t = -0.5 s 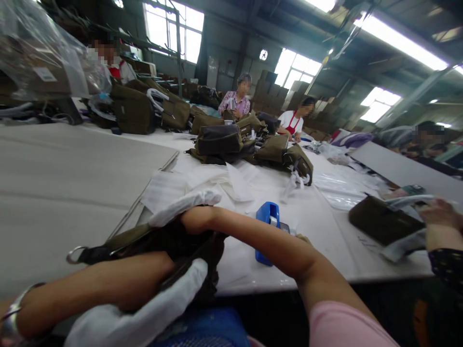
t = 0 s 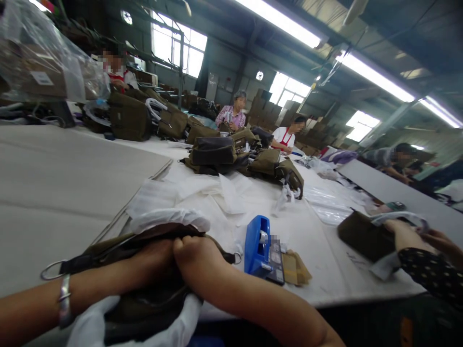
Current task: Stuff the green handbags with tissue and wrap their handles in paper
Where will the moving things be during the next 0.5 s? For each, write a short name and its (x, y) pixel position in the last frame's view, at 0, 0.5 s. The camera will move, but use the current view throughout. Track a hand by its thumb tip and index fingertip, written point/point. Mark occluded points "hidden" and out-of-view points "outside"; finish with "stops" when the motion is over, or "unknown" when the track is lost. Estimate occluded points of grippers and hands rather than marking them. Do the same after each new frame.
olive green handbag with paper-wrapped handles: (148, 280) (163, 277)
left hand: (179, 256)/(185, 253) (145, 287)/(166, 293)
right hand: (180, 258)/(176, 254) (196, 249)/(187, 249)

